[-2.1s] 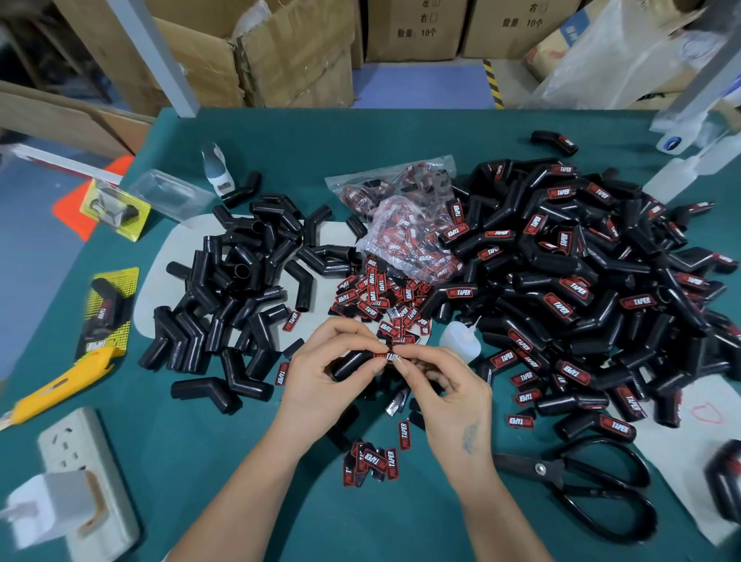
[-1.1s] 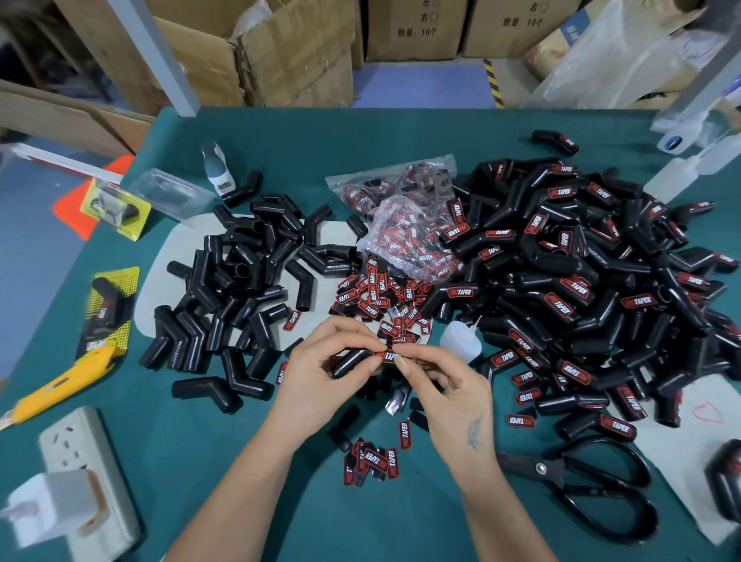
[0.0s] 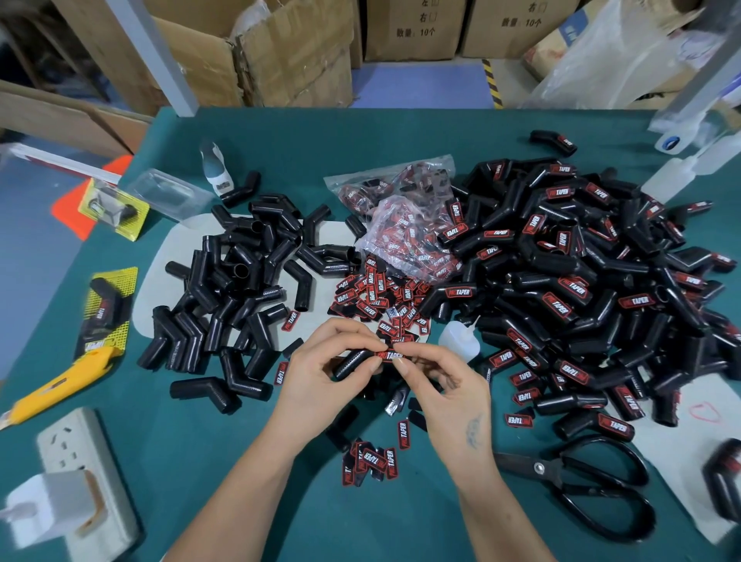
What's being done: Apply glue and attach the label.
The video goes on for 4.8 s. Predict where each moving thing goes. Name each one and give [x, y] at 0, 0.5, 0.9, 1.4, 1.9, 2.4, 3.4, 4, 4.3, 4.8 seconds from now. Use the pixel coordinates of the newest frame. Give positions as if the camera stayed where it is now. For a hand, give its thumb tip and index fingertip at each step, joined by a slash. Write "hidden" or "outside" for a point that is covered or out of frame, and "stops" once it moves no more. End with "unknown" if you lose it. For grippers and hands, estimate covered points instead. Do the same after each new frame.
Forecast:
right hand: [397, 359]/[398, 345] [402, 357]/[399, 342] [403, 356]/[398, 342] [404, 359]/[390, 348] [401, 361]/[399, 348] [395, 364]/[406, 341] [408, 354]/[412, 333] [397, 358]/[392, 361] stops

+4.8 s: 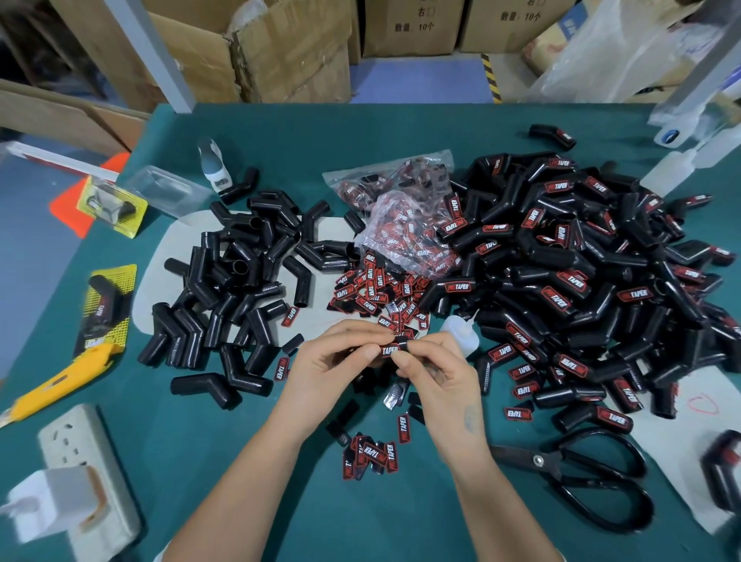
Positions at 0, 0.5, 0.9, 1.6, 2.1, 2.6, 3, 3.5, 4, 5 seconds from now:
black plastic elbow tube with red label: [376, 353] [365, 405] [367, 399] [382, 369] [383, 373] [385, 372] [387, 371] [387, 373] [383, 386] [383, 394]
left hand: [379, 347]/[390, 337] [372, 385]/[388, 359] [373, 380]/[381, 356] [386, 366]/[381, 363] [377, 377]/[375, 383] [377, 379]/[375, 385] [378, 376]/[372, 387] [370, 375]/[353, 385] [364, 381]/[364, 387] [358, 379]/[366, 392]
right hand: [393, 355]/[392, 352] [378, 384]/[375, 387] [376, 377]/[375, 375] [384, 351]/[380, 343] [379, 360]/[370, 354] [379, 359]/[371, 351] [379, 359]/[376, 341] [379, 363]/[376, 343] [380, 378]/[371, 362] [378, 381]/[375, 371]

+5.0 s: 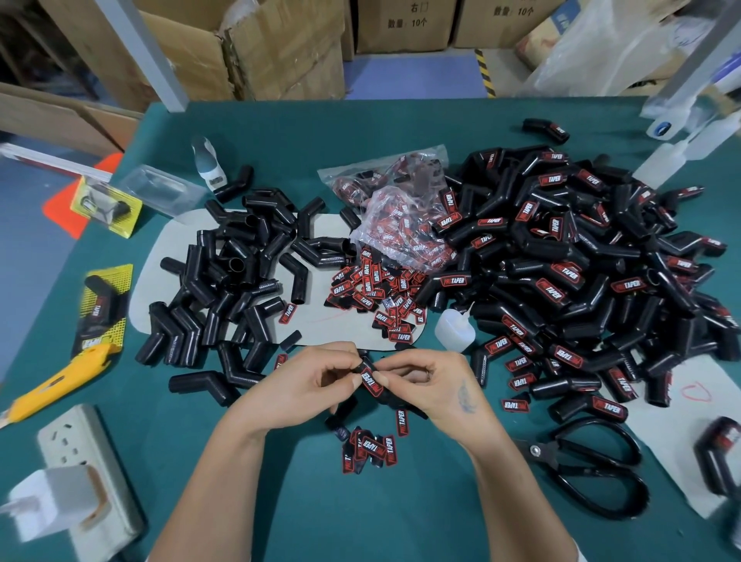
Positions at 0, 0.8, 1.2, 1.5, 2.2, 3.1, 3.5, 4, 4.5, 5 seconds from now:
black plastic elbow tube with red label: [381, 388] [383, 368] [385, 362] [387, 361] [388, 362] [381, 362] [385, 340] [387, 341] [384, 341] [388, 346]
left hand: [356, 374]/[364, 387] [355, 360]/[351, 379] [354, 357]/[370, 360] [354, 341]/[346, 340] [370, 350]/[363, 350] [357, 352]/[364, 348] [358, 338]/[357, 342] [363, 339]/[358, 345] [369, 349]/[377, 341] [375, 354]/[380, 349]
right hand: [376, 375]/[373, 366] [374, 351]/[370, 350] [377, 349]/[372, 347] [380, 347]/[378, 348] [380, 346]/[376, 346] [382, 356]/[371, 338] [381, 350]/[381, 317] [382, 353]/[383, 319] [386, 345]/[391, 327] [389, 346]/[395, 325]

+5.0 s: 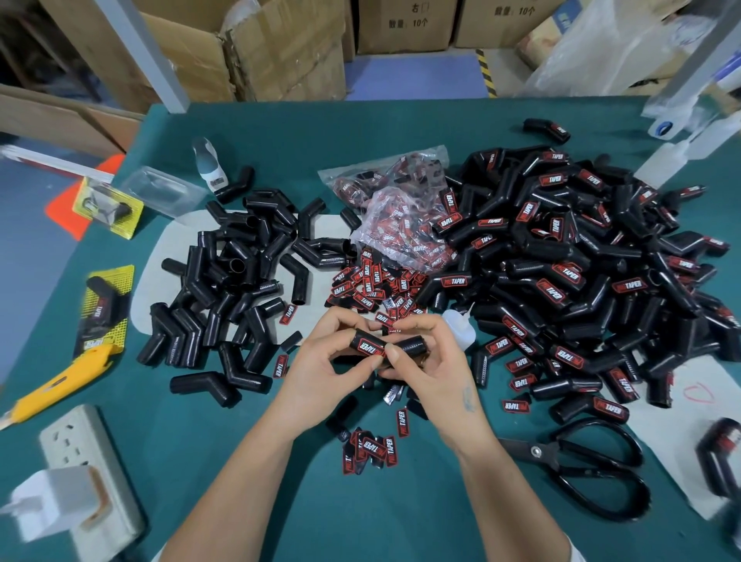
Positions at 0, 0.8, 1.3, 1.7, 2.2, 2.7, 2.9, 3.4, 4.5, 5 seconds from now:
left hand: [376, 355]/[380, 350] [377, 352]/[383, 345] [379, 346]/[384, 344] [379, 346]/[383, 345] [376, 356]/[368, 365] [377, 359]/[362, 370] [376, 359]/[360, 371] [378, 361]/[375, 359] [375, 355]/[379, 356] [373, 354]/[376, 368]

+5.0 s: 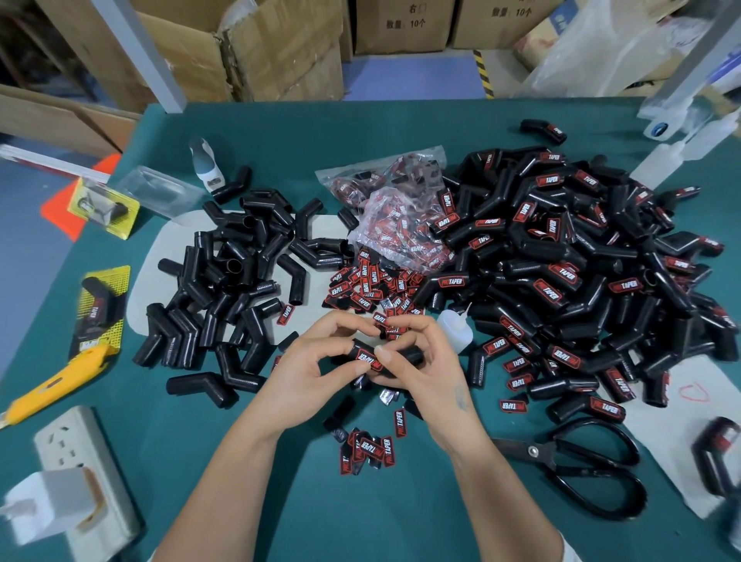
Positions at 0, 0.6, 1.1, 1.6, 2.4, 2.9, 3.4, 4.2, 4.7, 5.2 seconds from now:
left hand: [371, 354]/[374, 368] [367, 363]/[351, 382] [375, 373]/[373, 392] [364, 336]/[376, 359] [366, 341]/[379, 333] [369, 341]/[375, 343] [366, 352]/[382, 347] [355, 347]/[365, 351] [361, 346]/[365, 350] [363, 349]/[358, 350]
right hand: [377, 349]/[387, 322] [373, 352]/[382, 323] [370, 359]/[378, 328] [391, 344]/[395, 311] [399, 335]/[385, 340] [386, 351]/[376, 338] [388, 347]/[379, 337] [372, 357]/[377, 333] [374, 358]/[385, 327] [374, 365]/[378, 322]

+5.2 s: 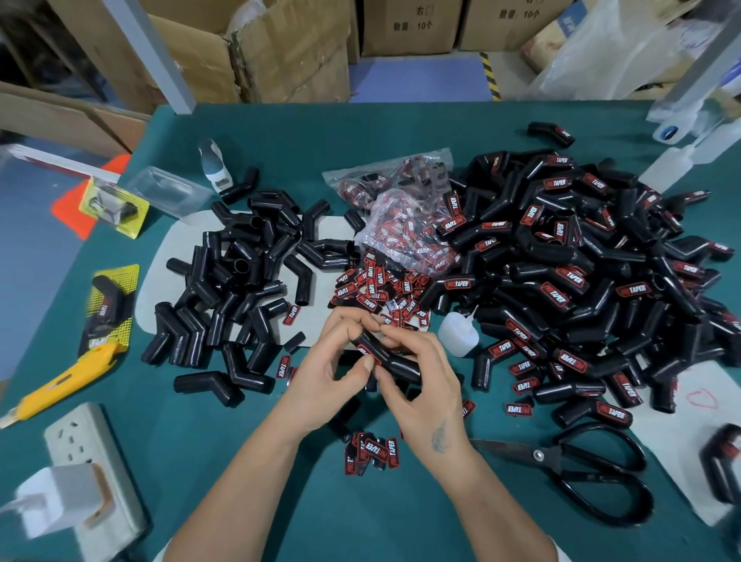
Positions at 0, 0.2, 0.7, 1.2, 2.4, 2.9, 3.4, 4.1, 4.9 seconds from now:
left hand: [369, 350]/[364, 351] [374, 353]/[370, 350] [375, 358]/[377, 353] [373, 350]/[379, 347] [381, 356]/[386, 348] [363, 340]/[377, 347] [355, 343]/[369, 353] [369, 352]/[381, 339] [358, 344]/[371, 337]

